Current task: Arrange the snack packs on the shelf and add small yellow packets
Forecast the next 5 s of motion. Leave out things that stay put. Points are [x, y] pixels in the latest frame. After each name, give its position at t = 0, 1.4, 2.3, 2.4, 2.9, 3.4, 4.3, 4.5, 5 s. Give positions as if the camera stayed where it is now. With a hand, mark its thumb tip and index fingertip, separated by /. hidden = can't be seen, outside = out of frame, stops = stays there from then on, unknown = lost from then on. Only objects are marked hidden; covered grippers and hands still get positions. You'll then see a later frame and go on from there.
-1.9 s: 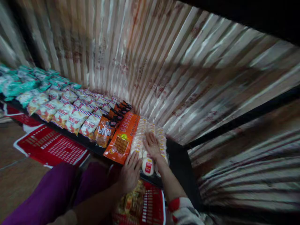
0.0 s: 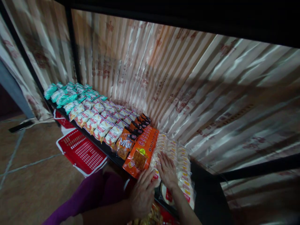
left hand: [153, 192]/[159, 181] [127, 136]/[130, 129] [165, 182]/[166, 170] [165, 183]/[165, 170] [165, 183]/[165, 171] stops
right hand: [158, 164]/[159, 155] [158, 164]/[158, 155] [156, 142]/[156, 138] [156, 143]/[156, 139] [157, 143]/[157, 139] [157, 143]/[157, 139] [156, 139]/[157, 136] stops

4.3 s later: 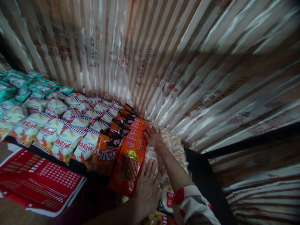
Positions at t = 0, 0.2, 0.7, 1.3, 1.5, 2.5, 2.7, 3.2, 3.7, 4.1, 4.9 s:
left hand: [164, 189]/[161, 173] [165, 189]/[162, 173] [165, 190]/[162, 174] [148, 170]/[152, 166] [136, 162]/[137, 151] [140, 167]/[137, 155] [140, 167]/[137, 154] [138, 166]/[137, 153] [138, 168]/[137, 154] [138, 167]/[138, 154] [132, 159]/[135, 150]
right hand: [145, 133]/[146, 129] [145, 133]/[146, 129] [145, 133]/[146, 129] [141, 126]/[141, 121] [135, 130]/[137, 124] [131, 129]/[133, 123] [131, 129]/[131, 123] unknown

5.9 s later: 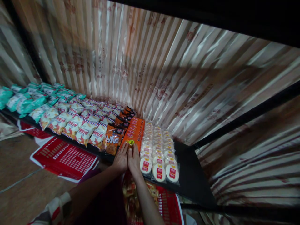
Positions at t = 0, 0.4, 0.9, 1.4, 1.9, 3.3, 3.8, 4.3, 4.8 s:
left hand: [129, 157]/[131, 147] [130, 153]/[131, 142] [131, 150]/[132, 142] stops
right hand: [131, 149]/[134, 143] [134, 139]/[137, 135] [135, 134]/[140, 132] [135, 133]/[138, 130] [133, 133]/[137, 130] [133, 130]/[138, 127] stops

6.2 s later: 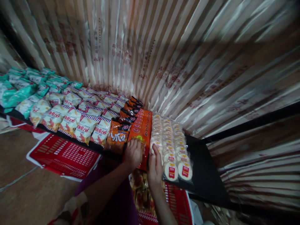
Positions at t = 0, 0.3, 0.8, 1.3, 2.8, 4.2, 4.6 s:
stack of flat orange snack packs: [140, 138] [139, 140] [139, 144] [140, 139] stops
left hand: [141, 147]/[140, 140] [136, 158]/[140, 151] [119, 183]/[126, 180] [135, 169]/[139, 161] [140, 145]/[141, 145] [142, 149]/[142, 143] [142, 149]/[142, 144]
right hand: [154, 155]/[153, 145] [156, 183]/[155, 169] [139, 183]/[141, 168] [144, 141]/[145, 130] [138, 128]/[141, 123] [140, 122]/[140, 121] [138, 120]/[139, 117]

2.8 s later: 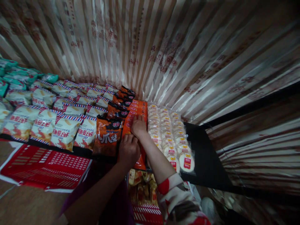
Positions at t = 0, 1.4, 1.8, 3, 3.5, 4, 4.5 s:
left hand: [136, 143]/[137, 142] [138, 147]/[138, 139] [138, 147]/[138, 140] [140, 142]/[138, 138] [142, 142]/[141, 134] [143, 143]/[142, 137] [133, 139]/[134, 131]
right hand: [133, 122]/[136, 116] [134, 116]/[134, 114] [132, 113]/[132, 110] unknown

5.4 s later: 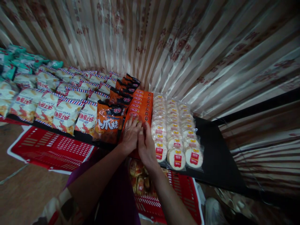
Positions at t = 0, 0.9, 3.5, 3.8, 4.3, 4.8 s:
right hand: [141, 131]/[144, 122] [134, 115]/[136, 108] unknown

